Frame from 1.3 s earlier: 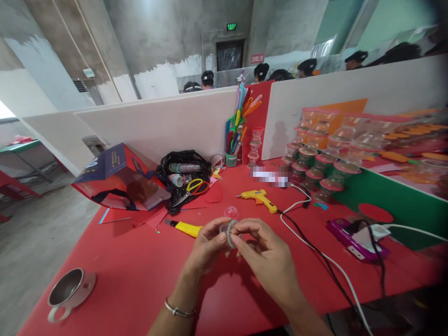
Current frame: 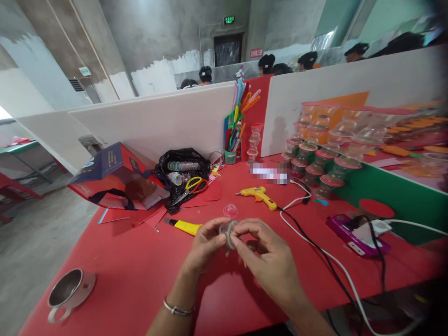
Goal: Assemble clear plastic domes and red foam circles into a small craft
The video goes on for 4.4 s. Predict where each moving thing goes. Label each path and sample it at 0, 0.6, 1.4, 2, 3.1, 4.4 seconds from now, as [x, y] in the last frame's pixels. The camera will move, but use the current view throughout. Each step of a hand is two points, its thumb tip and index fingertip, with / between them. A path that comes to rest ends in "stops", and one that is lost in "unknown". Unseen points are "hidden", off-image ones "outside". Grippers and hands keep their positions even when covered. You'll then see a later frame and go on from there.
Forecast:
clear plastic dome with green rim: [229, 233] [227, 229] [226, 226] [211, 215] [226, 225] [226, 225]
yellow hot glue gun: [258, 194] [258, 194] [258, 194] [258, 194] [256, 193] [258, 204]
left hand: [227, 238]/[228, 222] [222, 232]/[224, 218] [220, 229]/[221, 216] [204, 216]/[207, 210] [222, 219]/[226, 223] [217, 220]/[224, 221]
right hand: [235, 236]/[235, 237] [235, 238]/[235, 239] [232, 268]/[237, 279] [242, 239]/[257, 261] [261, 203]/[269, 202] [255, 215]/[268, 209]

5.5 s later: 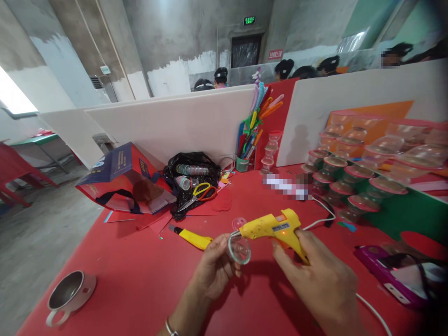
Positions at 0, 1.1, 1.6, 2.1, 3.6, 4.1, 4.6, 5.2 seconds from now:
clear plastic dome with green rim: [239, 248] [239, 248] [237, 247] [235, 245] [231, 242] hidden hidden [228, 238]
yellow hot glue gun: [277, 230] [283, 227] [286, 227] [287, 228] [287, 229] [287, 231] [286, 235] [287, 236]
left hand: [228, 239]/[238, 241] [227, 240]/[238, 238] [224, 239]/[236, 238] [223, 238]/[234, 235] [221, 236]/[230, 233] unknown
right hand: [280, 239]/[288, 234] [288, 238]/[293, 233] [292, 238]/[295, 235] [294, 241]/[297, 236] [294, 241]/[296, 237] [295, 244]/[296, 240] [295, 246]/[295, 243] [297, 248]/[297, 246]

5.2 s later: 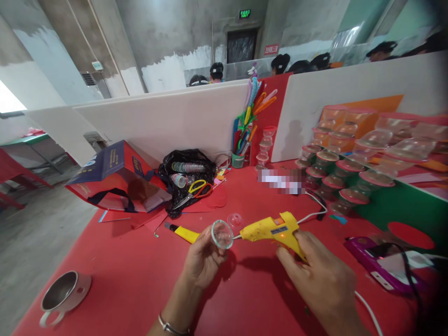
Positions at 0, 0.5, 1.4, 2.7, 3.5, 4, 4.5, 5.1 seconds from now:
clear plastic dome with green rim: [222, 234] [223, 234] [223, 234] [224, 234] [226, 236] [229, 239] stops
left hand: [212, 231]/[221, 228] [213, 232]/[220, 228] [213, 232]/[220, 226] [214, 232]/[220, 226] [217, 232]/[223, 227] [219, 235]/[226, 229] stops
right hand: [288, 242]/[288, 240] [289, 244]/[288, 243] [288, 246]/[285, 244] [285, 247]/[284, 248] [284, 249]/[282, 249] [282, 243]/[279, 244] stops

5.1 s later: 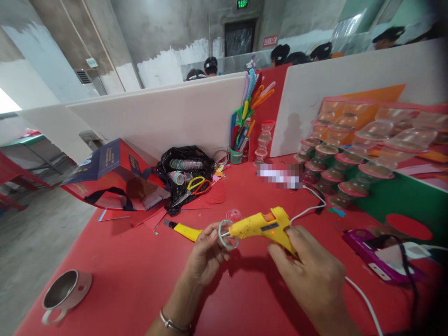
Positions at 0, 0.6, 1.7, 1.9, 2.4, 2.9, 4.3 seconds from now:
clear plastic dome with green rim: [228, 235] [230, 235] [225, 232] [222, 230] [216, 226] [233, 247] [233, 242]
yellow hot glue gun: [267, 227] [267, 226] [268, 231] [272, 229] [276, 201] [282, 206] [282, 206]
yellow utility knife: [185, 231] [185, 231] [185, 231] [185, 231] [185, 231] [194, 226] [185, 231]
left hand: [218, 233]/[226, 226] [219, 233]/[225, 226] [217, 230]/[222, 223] [213, 227]/[217, 221] [216, 228]/[210, 221] [236, 255]/[234, 236] [234, 249]/[235, 237]
right hand: [278, 236]/[277, 237] [278, 238]/[277, 239] [284, 243]/[277, 241] [282, 241]/[283, 234] [277, 210]/[284, 208] [246, 211]/[242, 213] [247, 212]/[249, 221]

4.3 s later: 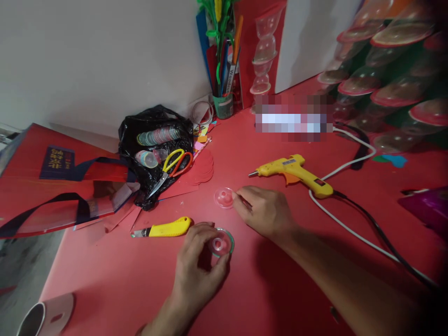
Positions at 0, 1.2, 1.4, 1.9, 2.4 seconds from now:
clear plastic dome with green rim: [221, 244] [221, 244] [220, 244] [220, 254] [221, 257]
left hand: [224, 251]/[222, 238] [222, 251]/[222, 238] [221, 251]/[221, 239] [236, 279]/[225, 245] [223, 272]/[232, 259]

